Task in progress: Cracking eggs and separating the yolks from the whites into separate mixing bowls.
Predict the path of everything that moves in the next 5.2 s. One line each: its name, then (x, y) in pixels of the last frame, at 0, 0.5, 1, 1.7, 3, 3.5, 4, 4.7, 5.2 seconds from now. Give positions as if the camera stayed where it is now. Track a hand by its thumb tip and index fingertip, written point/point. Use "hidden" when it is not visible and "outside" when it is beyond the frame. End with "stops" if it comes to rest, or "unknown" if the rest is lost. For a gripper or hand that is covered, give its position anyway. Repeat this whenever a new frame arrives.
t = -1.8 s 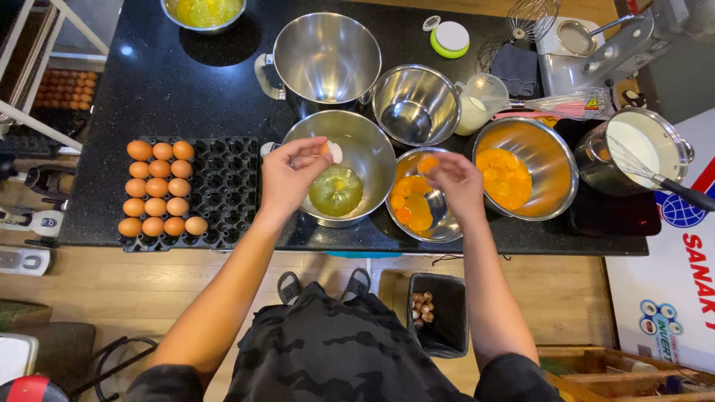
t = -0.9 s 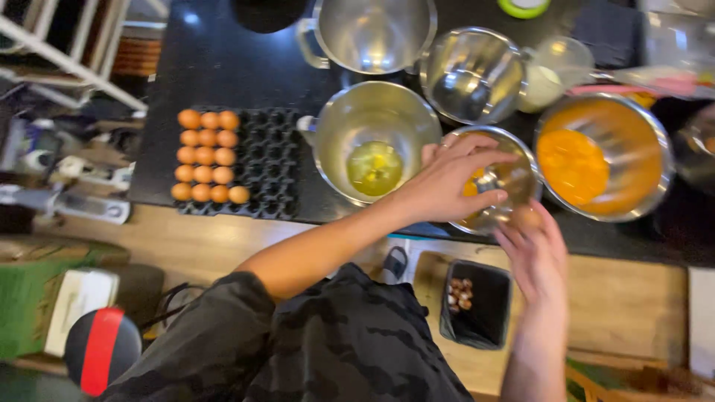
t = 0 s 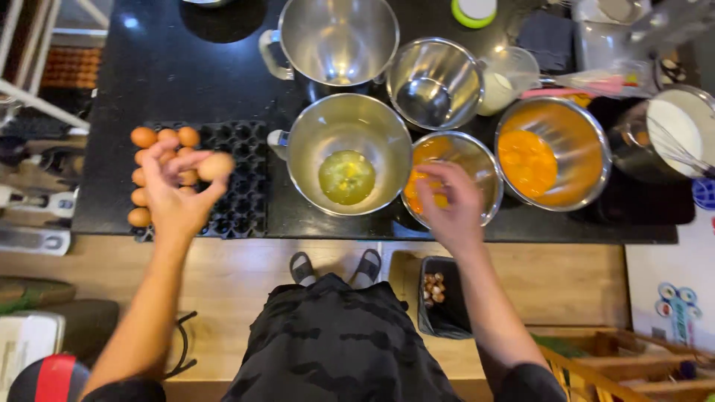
brown egg: (216, 168) (406, 162) (373, 146) (349, 147) (344, 127) (349, 129) (331, 121) (338, 127) (330, 122)
eggshell half: hidden hidden hidden hidden (378, 135) (363, 138) (366, 126) (361, 125) (369, 129)
left hand: (224, 177)/(178, 146) (384, 170)/(352, 127) (368, 159)/(368, 133) (351, 152)/(343, 135) (334, 136)/(335, 121) (347, 142)/(339, 119) (331, 134)/(316, 114) (335, 139)/(329, 119) (325, 131)/(321, 113)
right hand: (418, 183)/(420, 167) (408, 177)/(403, 149) (381, 142)/(383, 132) (347, 155)/(353, 129) (392, 127)/(374, 119) (376, 131)/(358, 127) (382, 120)/(363, 114) (369, 116)/(358, 109) (380, 121)/(373, 115)

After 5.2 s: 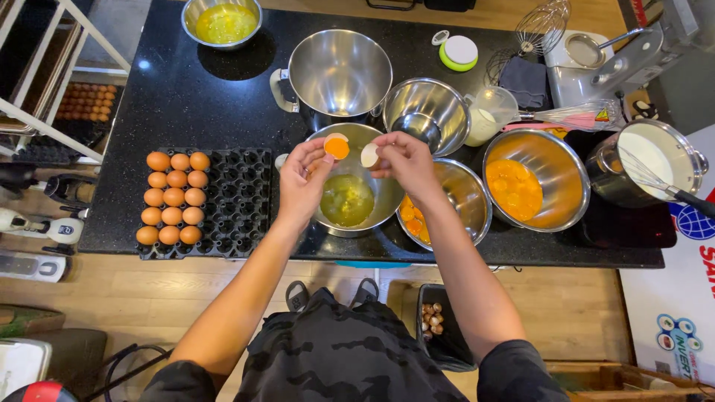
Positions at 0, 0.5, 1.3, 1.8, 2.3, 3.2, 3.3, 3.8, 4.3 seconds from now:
eggshell half: (370, 155) (362, 157) (370, 139) (368, 159) (363, 148) (368, 153) (367, 153) (362, 153) (361, 148)
left hand: (330, 156)/(327, 140) (343, 163)/(339, 142) (343, 145)/(338, 122) (342, 148)/(342, 118) (344, 160)/(341, 134) (331, 156)/(327, 136) (328, 157)/(327, 137) (338, 164)/(335, 139) (337, 165)/(335, 144)
right hand: (380, 148)/(373, 143) (373, 148)/(362, 146) (387, 130)/(371, 129) (381, 150)/(367, 149) (377, 137)/(367, 133) (376, 144)/(371, 140) (376, 145)/(369, 141) (374, 143)/(362, 144) (373, 138)/(363, 139)

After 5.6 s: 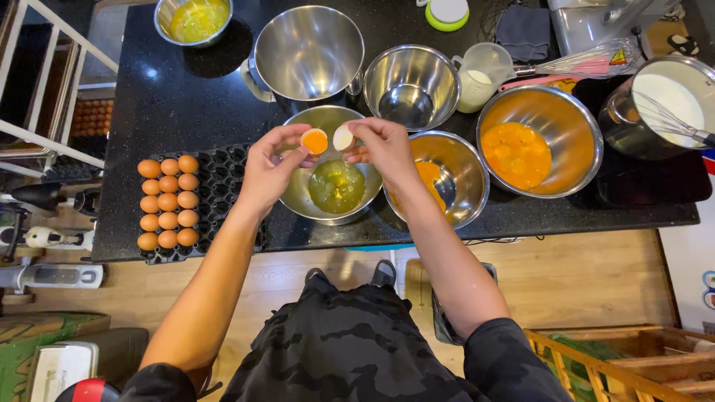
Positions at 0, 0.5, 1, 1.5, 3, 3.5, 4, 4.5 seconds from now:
brown egg: (315, 141) (320, 144) (306, 142) (310, 142) (424, 144) (452, 170) (503, 278) hidden
eggshell half: (343, 137) (337, 141) (338, 143) (331, 143) (459, 168) (450, 179) (503, 278) hidden
left hand: (306, 148)/(308, 127) (310, 151)/(316, 130) (297, 149)/(301, 129) (304, 153)/(303, 130) (415, 164)/(430, 149) (455, 177)/(458, 162) (466, 213)/(475, 181) (472, 204)/(474, 169)
right hand: (354, 125)/(343, 126) (339, 126)/(336, 133) (345, 129)/(336, 137) (336, 127)/(328, 133) (473, 162)/(466, 157) (464, 176)/(454, 167) (518, 273)/(506, 267) (475, 115)/(494, 102)

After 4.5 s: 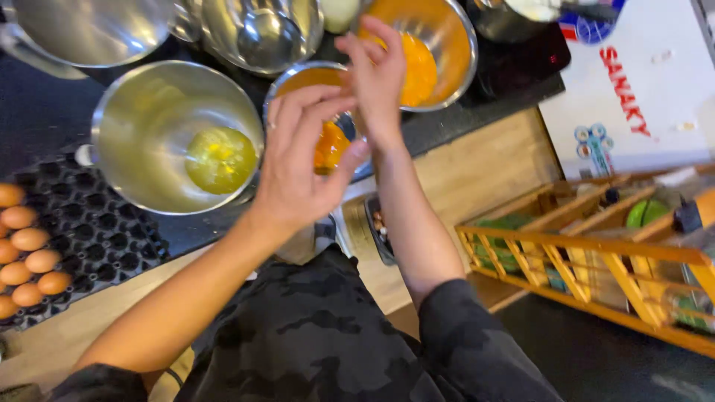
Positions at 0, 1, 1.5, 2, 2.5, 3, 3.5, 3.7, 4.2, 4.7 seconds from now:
brown egg: (9, 194) (35, 223) (48, 198) (251, 141) (250, 134) (213, 140) (209, 142) (210, 139) (209, 131) (211, 125)
eggshell half: hidden hidden hidden hidden hidden hidden hidden hidden (175, 141) (130, 125)
left hand: (358, 146)/(345, 106) (36, 225)/(15, 230) (55, 200)/(24, 210) (251, 153)/(246, 143) (221, 156)/(210, 138) (208, 155)/(193, 131) (201, 153)/(191, 136) (199, 152)/(188, 135) (173, 148)/(171, 128) (132, 140)/(114, 114)
right hand: (350, 44)/(366, 24) (90, 132)/(86, 105) (259, 119)/(262, 103) (234, 164)/(209, 133) (241, 152)/(213, 115) (209, 156)/(196, 127) (196, 161)/(184, 133) (196, 155)/(186, 127) (217, 129)/(205, 112) (218, 123)/(205, 108)

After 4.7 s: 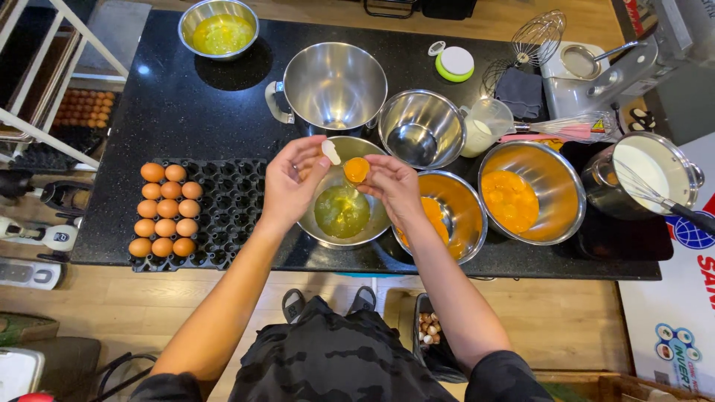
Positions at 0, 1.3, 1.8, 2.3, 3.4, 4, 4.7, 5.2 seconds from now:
eggshell half: (331, 152) (334, 170) (334, 170) (341, 173) (339, 169) (341, 169) stops
left hand: (327, 162)/(325, 140) (330, 180)/(330, 161) (328, 178)/(327, 158) (335, 182)/(338, 160) (335, 180)/(333, 159) (335, 179)/(336, 158) (338, 178)/(336, 157) (341, 181)/(342, 159)

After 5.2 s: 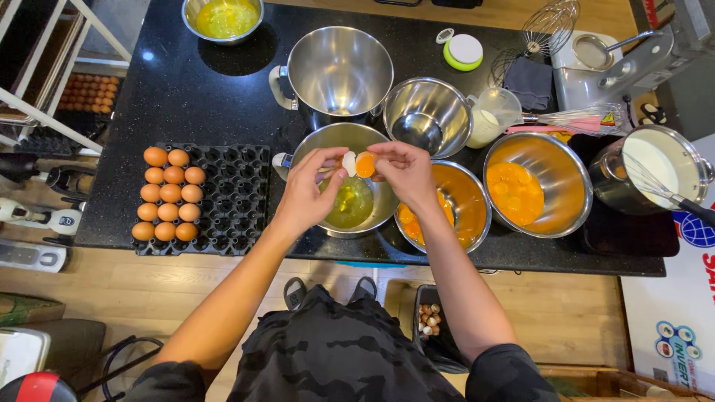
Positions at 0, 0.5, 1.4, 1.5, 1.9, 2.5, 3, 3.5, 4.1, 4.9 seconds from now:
brown egg: (366, 164) (370, 163) (446, 174) (436, 162) (352, 166) (478, 271) hidden hidden hidden hidden
eggshell half: (349, 163) (346, 168) (338, 165) (340, 163) (348, 165) (478, 271) hidden hidden hidden hidden
brown egg: (194, 175) (194, 175) (194, 175) (194, 175) (194, 175) (182, 168) (280, 149) (413, 184) (397, 180) (362, 179)
left hand: (344, 173)/(345, 150) (342, 176)/(343, 155) (329, 180)/(342, 171) (338, 177)/(346, 164) (344, 176)/(340, 153) (213, 146)/(197, 136) (288, 153)/(265, 133) (387, 194)/(366, 160) (381, 198)/(388, 174) (352, 186)/(351, 167)
right hand: (377, 160)/(370, 148) (383, 153)/(368, 149) (436, 171)/(445, 165) (435, 163)/(444, 153) (364, 163)/(357, 158) (506, 288)/(505, 281) (433, 213)/(443, 198) (410, 203)/(409, 174) (386, 188)/(391, 167) (356, 189)/(362, 167)

